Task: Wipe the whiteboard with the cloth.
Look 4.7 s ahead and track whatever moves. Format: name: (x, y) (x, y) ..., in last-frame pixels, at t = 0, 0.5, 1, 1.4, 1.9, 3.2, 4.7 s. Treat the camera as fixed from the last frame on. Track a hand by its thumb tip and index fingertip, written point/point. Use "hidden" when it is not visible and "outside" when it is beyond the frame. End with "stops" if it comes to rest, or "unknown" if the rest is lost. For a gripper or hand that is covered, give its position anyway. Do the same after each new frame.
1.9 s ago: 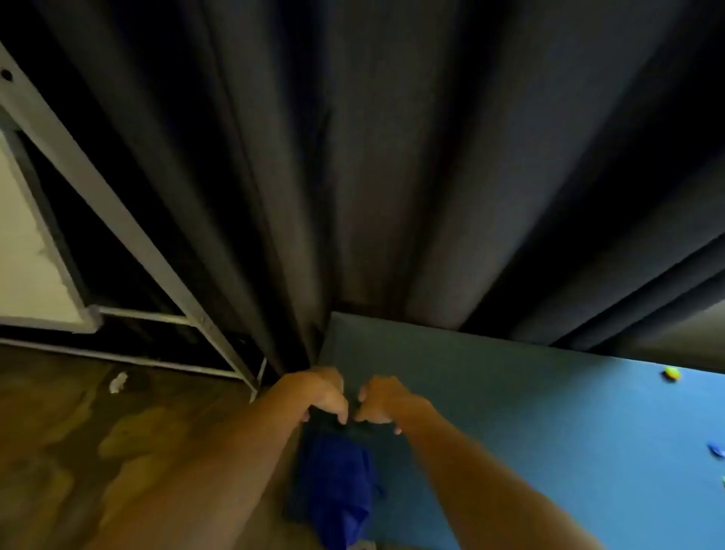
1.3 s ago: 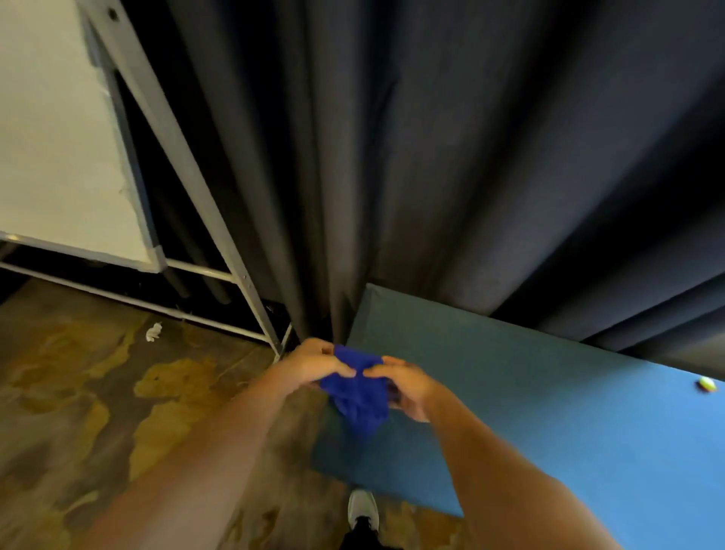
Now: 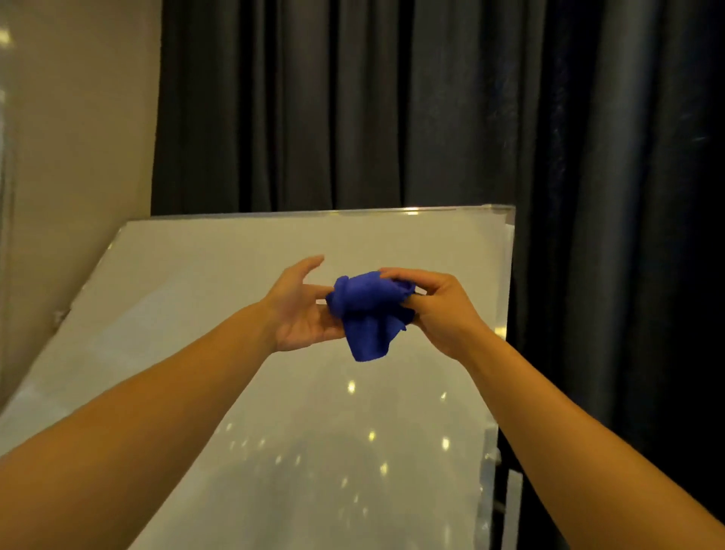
blue cloth: (370, 310) (314, 248) (300, 206) (304, 208) (338, 209) (411, 209) (455, 207)
left hand: (336, 273)/(354, 295) (313, 243)/(312, 228) (303, 201)/(297, 191) (296, 217)/(293, 202) (300, 232)/(293, 204) (340, 236)/(331, 206) (428, 249)/(423, 209)
right hand: (401, 300)/(378, 282) (316, 252)/(323, 242) (308, 201)/(315, 174) (298, 227)/(314, 202) (329, 220)/(346, 201) (398, 216)/(414, 198) (434, 227)/(456, 204)

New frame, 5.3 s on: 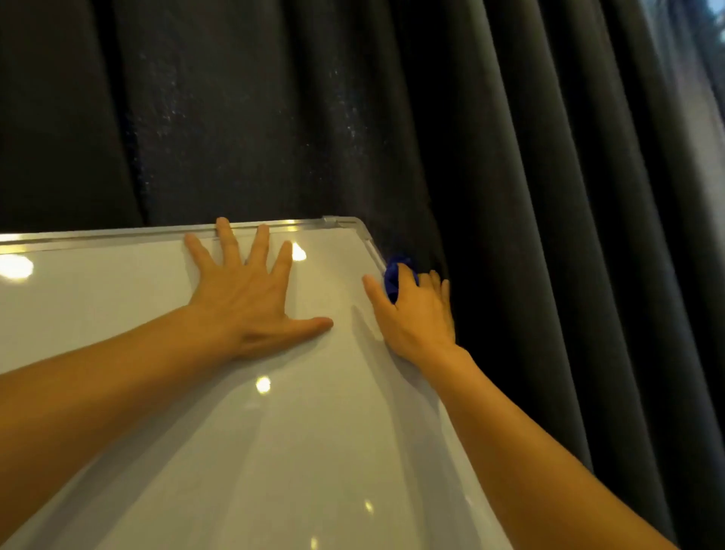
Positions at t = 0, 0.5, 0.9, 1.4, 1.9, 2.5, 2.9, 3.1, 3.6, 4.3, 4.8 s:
blue cloth: (403, 281) (481, 470) (490, 495) (486, 453) outside outside outside outside outside outside outside
left hand: (328, 315)/(284, 233) (413, 457)/(414, 350) outside/(438, 401) (460, 541)/(425, 382) outside/(486, 435) outside/(539, 481) outside outside outside outside outside
right hand: (371, 278)/(401, 261) (425, 495)/(478, 443) (426, 512)/(472, 456) (454, 466)/(492, 425) outside outside outside outside outside outside outside

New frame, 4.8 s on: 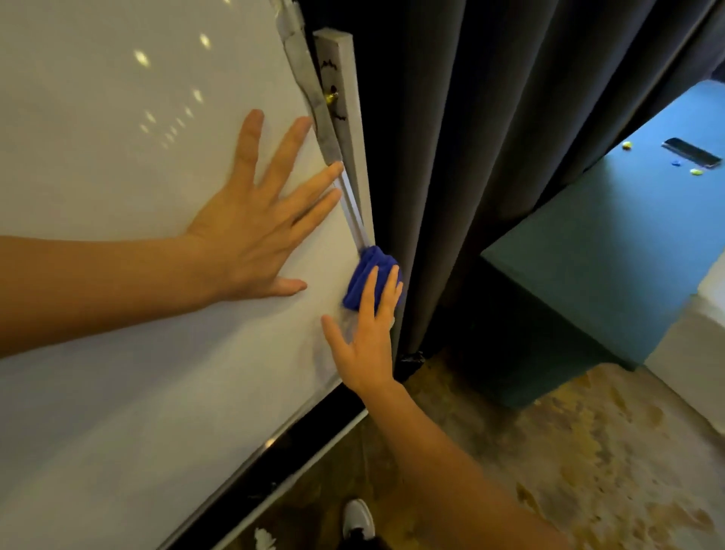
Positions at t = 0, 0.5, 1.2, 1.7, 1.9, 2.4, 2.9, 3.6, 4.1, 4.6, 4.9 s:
blue cloth: (373, 280) (381, 291) (382, 304) (398, 377) (386, 391) (379, 414) (330, 447) (359, 431) (284, 506) outside outside
left hand: (318, 287)/(342, 180) (324, 292)/(314, 208) (345, 277)/(303, 236) (364, 428)/(324, 487) (403, 436)/(391, 470) (375, 350)/(384, 400) (351, 360)/(368, 407) (351, 385)/(370, 430) (330, 391)/(341, 449) (271, 451)/(287, 494) (248, 473)/(270, 515)
right hand: (326, 311)/(377, 270) (361, 353)/(371, 284) (441, 353)/(392, 328) (443, 365)/(411, 386) (416, 378)/(400, 392) (393, 389)/(385, 411) (345, 423)/(335, 442) (365, 404)/(371, 426) (332, 458)/(305, 503) outside outside

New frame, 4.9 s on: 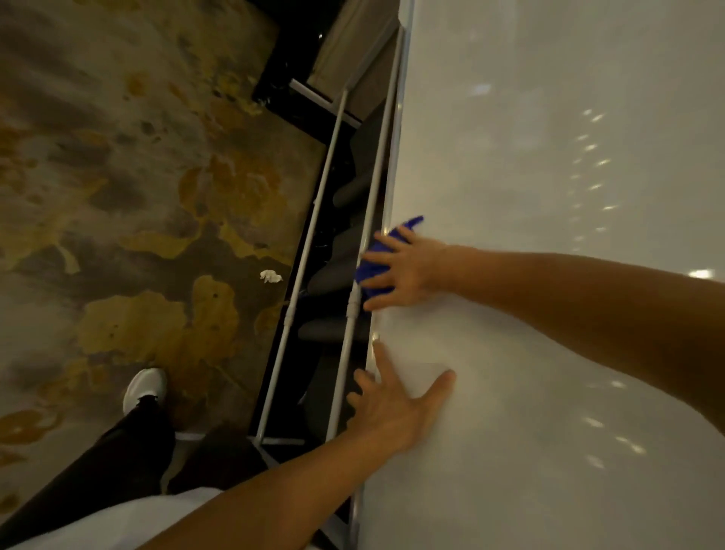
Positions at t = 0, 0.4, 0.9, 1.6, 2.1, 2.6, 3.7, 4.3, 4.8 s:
blue cloth: (382, 261) (389, 228) (412, 121) (395, 103) (427, 19) outside hidden outside outside
left hand: (454, 369)/(373, 336) (468, 327)/(388, 288) (469, 226)/(412, 197) (462, 107)/(422, 89) (468, 41)/(427, 59) outside/(447, 18) unknown
right hand: (371, 304)/(357, 275) (377, 269)/(366, 242) (394, 158)/(389, 141) (394, 117)/(387, 130) (423, 31)/(413, 39) outside unknown

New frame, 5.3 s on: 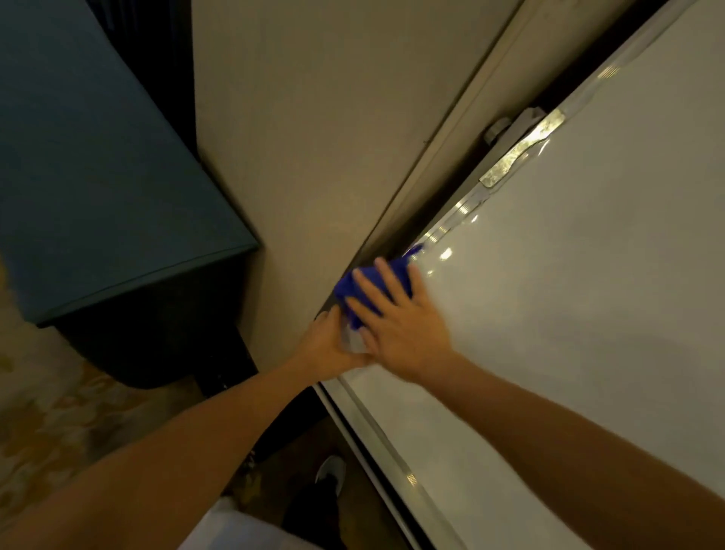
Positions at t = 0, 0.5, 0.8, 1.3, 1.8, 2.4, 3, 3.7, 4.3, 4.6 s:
blue cloth: (373, 289) (425, 245) (426, 252) (472, 212) (590, 118) outside outside outside outside outside
left hand: (384, 358)/(355, 307) (418, 343)/(359, 294) (435, 337)/(370, 287) (497, 302)/(438, 237) (559, 271)/(491, 201) (660, 220)/(615, 146) outside outside outside outside
right hand: (361, 326)/(351, 289) (403, 275)/(403, 236) (401, 294)/(401, 254) (448, 257)/(446, 220) (520, 174)/(548, 112) (702, 23)/outside outside outside outside outside

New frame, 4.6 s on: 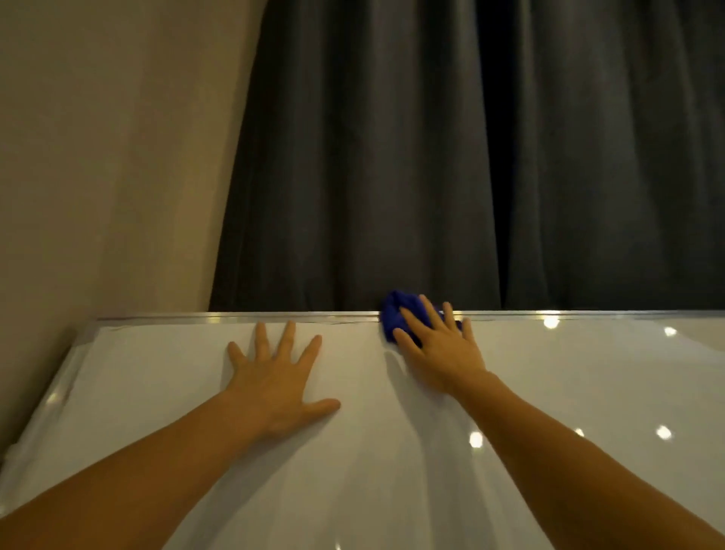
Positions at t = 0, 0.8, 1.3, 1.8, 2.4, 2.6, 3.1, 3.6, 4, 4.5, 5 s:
blue cloth: (412, 318) (569, 302) (610, 313) (599, 310) (681, 314) (693, 323) outside outside outside outside outside
left hand: (335, 400)/(311, 332) (507, 349)/(451, 300) (575, 364)/(513, 309) (577, 365)/(520, 307) (654, 353)/(573, 302) outside/(642, 308) outside/(711, 309) outside/(712, 309) outside outside outside
right hand: (396, 331)/(404, 305) (558, 315)/(558, 288) (598, 328)/(589, 296) (587, 331)/(583, 294) (673, 322)/(671, 293) (693, 344)/(669, 311) outside outside outside outside outside

